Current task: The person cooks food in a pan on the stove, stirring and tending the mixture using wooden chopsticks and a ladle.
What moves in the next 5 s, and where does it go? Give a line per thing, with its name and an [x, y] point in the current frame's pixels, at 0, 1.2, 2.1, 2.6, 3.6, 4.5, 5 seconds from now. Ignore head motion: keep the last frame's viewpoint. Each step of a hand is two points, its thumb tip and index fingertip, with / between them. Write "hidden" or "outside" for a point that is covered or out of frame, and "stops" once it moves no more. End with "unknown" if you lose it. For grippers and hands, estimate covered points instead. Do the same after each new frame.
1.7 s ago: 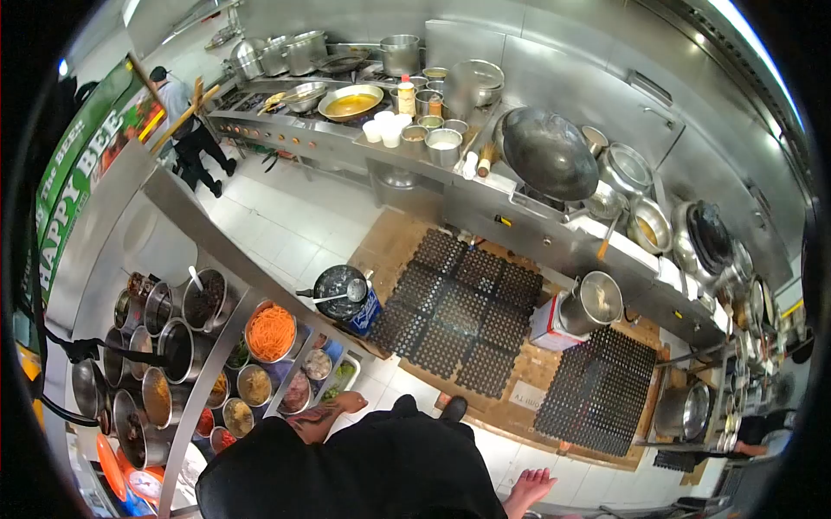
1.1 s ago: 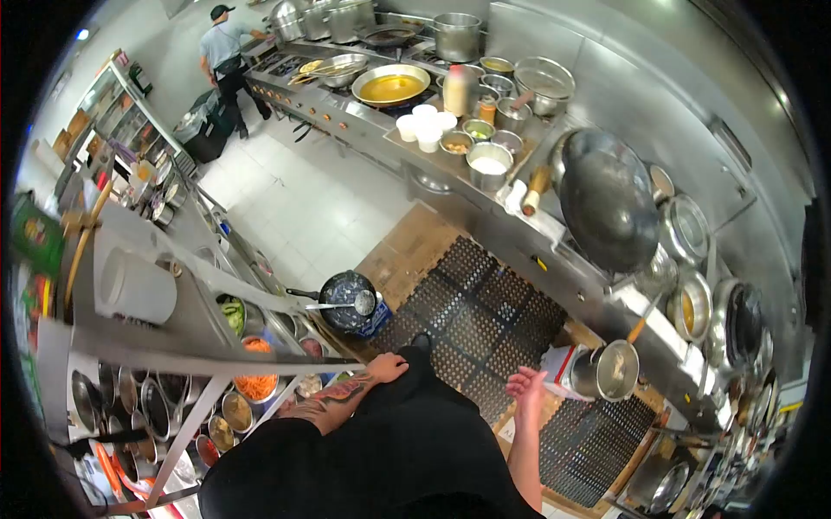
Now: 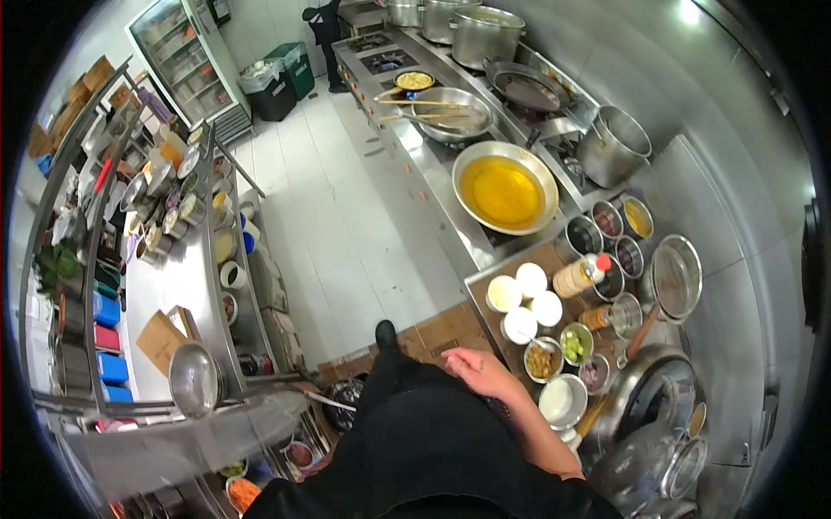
left hand: [359, 421]/[357, 423] [317, 198]/[317, 205] [388, 101]/[388, 107] stops
right hand: [453, 355]/[448, 351] [384, 168]/[389, 177] [346, 168]/[356, 173] [345, 164]/[354, 174] [346, 193]/[352, 201] [348, 186]/[353, 196] [347, 184]/[352, 195]

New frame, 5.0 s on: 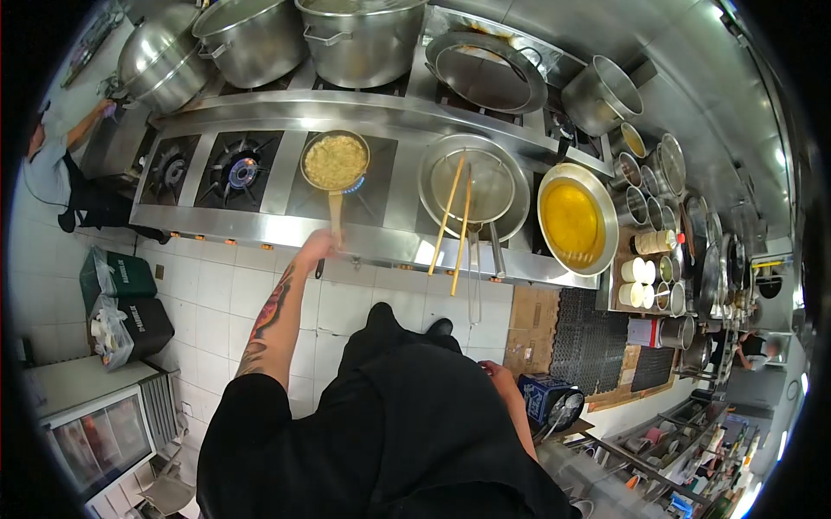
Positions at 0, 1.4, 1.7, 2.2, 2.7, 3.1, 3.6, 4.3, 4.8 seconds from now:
small frying pan with a tan handle: [335, 162] [355, 165] [356, 162] [346, 165] [353, 167] stops
left hand: [342, 236]/[346, 234] [342, 223]/[348, 231] [345, 216]/[346, 228] [337, 218]/[337, 229] [345, 229]/[340, 237] [340, 229]/[338, 241] [344, 237]/[343, 246] stops

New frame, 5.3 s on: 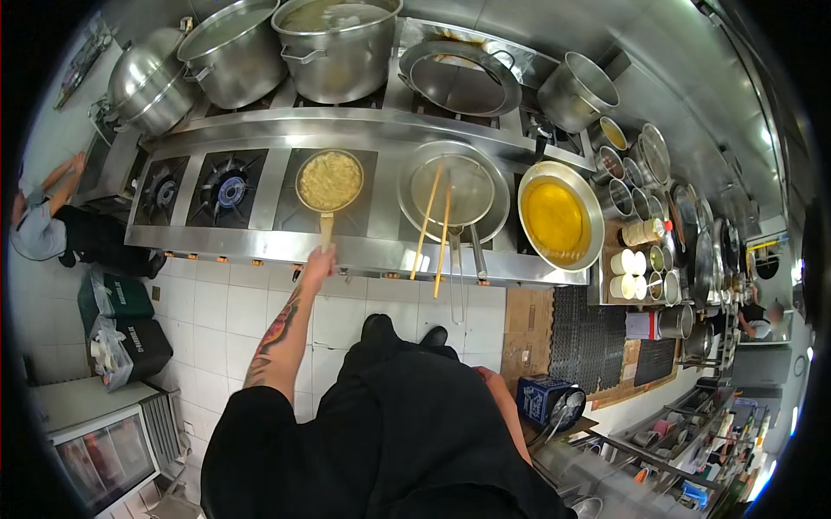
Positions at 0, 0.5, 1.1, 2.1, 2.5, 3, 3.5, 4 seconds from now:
left hand: [326, 239]/[327, 248] [332, 246]/[330, 253] [322, 251]/[319, 255] [325, 247]/[321, 251] [330, 245]/[323, 253] [331, 255]/[332, 259] [357, 351]/[352, 351] [400, 271]/[400, 236]
right hand: [469, 371]/[472, 366] [469, 373]/[472, 367] [467, 370]/[470, 365] [471, 368]/[472, 364] [469, 367]/[472, 362] [467, 365]/[470, 361] [468, 363]/[471, 358] [439, 322]/[445, 298]

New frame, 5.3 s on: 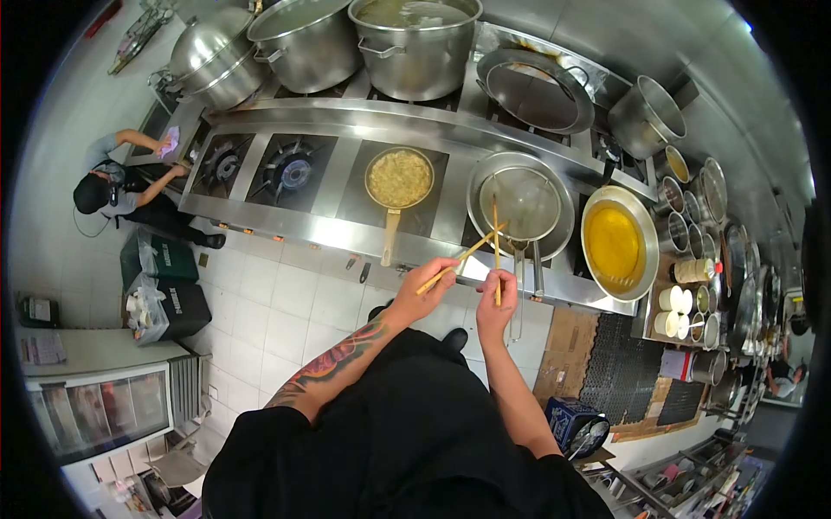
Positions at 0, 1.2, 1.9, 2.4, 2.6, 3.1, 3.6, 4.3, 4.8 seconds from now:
long wooden chopstick: [461, 258] [344, 222] [351, 223] [340, 219] [346, 220] [339, 214] [341, 206] [348, 209] [352, 203]
long wooden chopstick: [497, 252] [440, 237] [436, 232] [434, 233] [431, 234] [436, 229] [435, 221] [441, 211] [442, 209]
left hand: [453, 273]/[455, 262] [336, 214]/[339, 210] [344, 215]/[346, 210] [332, 211]/[334, 205] [335, 213]/[338, 206] [334, 204]/[336, 198] [338, 198]/[340, 190] [353, 193]/[356, 185] [353, 189]/[356, 179]
right hand: [493, 271]/[493, 268] [429, 237]/[433, 229] [434, 238]/[436, 232] [426, 233]/[428, 226] [425, 232]/[426, 225] [423, 220]/[424, 213] [425, 215]/[427, 208] [430, 203]/[431, 197] [425, 196]/[427, 190]

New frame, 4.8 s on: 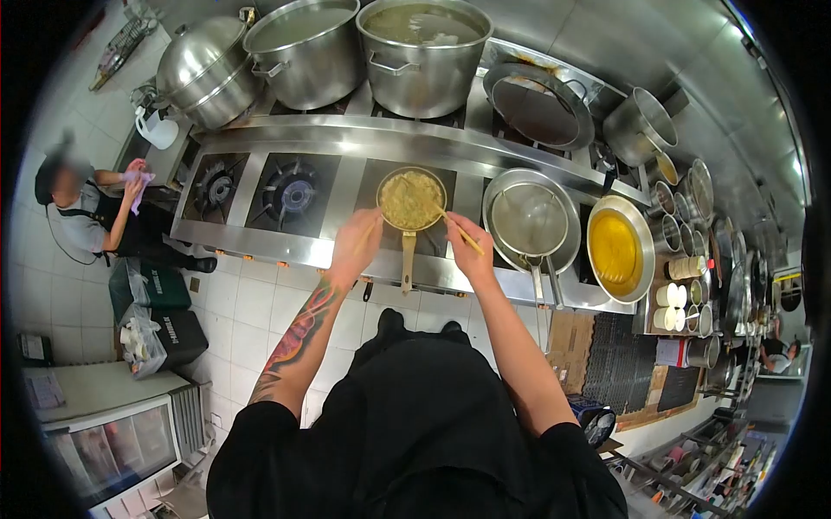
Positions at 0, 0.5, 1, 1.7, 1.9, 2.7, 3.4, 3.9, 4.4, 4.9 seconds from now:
long wooden chopstick: [369, 228] [370, 228] [375, 236] [393, 242] [394, 249] [395, 245] [398, 237] [400, 230] [398, 231] [388, 237]
long wooden chopstick: [458, 230] [457, 231] [460, 234] [475, 236] [477, 243] [476, 238] [471, 228] [465, 224] [466, 223] [465, 230]
left hand: [379, 217]/[382, 206] [379, 220]/[382, 208] [384, 225]/[385, 214] [404, 232]/[406, 223] [405, 237]/[407, 228] [409, 231]/[411, 221] [408, 226]/[409, 219] [409, 221]/[409, 213] [406, 221]/[408, 215] [397, 227]/[398, 219]
right hand: [451, 221]/[450, 214] [450, 224]/[451, 216] [450, 229]/[450, 220] [480, 243]/[482, 235] [481, 248]/[484, 239] [476, 241]/[478, 234] [476, 238]/[478, 230] [473, 235]/[473, 228] [473, 233]/[473, 226] [465, 231]/[463, 224]

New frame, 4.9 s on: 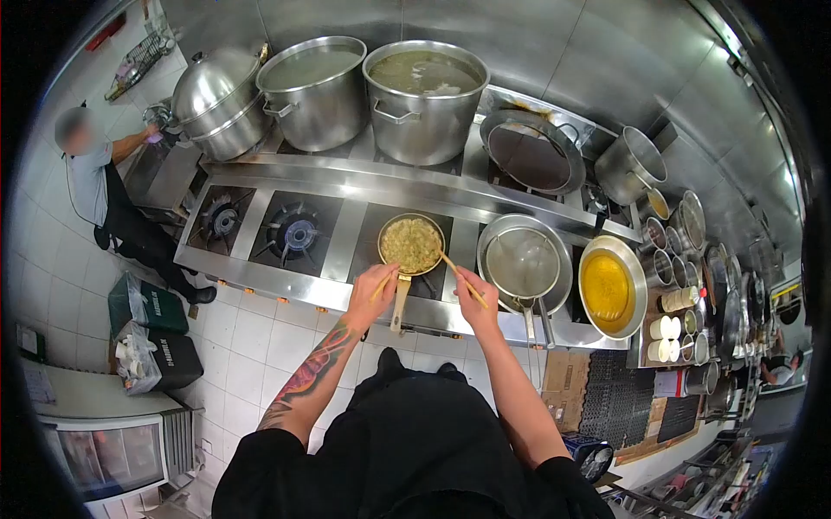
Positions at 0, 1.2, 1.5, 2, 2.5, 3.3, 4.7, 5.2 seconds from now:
long wooden chopstick: [387, 279] [375, 289] [371, 300] [372, 312] [377, 322] [381, 328] [365, 311] [367, 296]
long wooden chopstick: [460, 274] [454, 275] [461, 285] [460, 295] [458, 300] [456, 303] [467, 306] [455, 299]
left hand: [395, 270]/[396, 263] [382, 280]/[385, 270] [378, 291]/[381, 282] [377, 306]/[381, 298] [381, 319]/[386, 306] [387, 327]/[392, 313] [376, 301]/[378, 298] [367, 292]/[368, 292]
right hand: [459, 275]/[457, 268] [465, 284]/[463, 278] [474, 293]/[471, 287] [477, 308]/[475, 300] [473, 313]/[472, 303] [468, 316]/[468, 305] [474, 306]/[471, 302] [463, 299]/[460, 297]

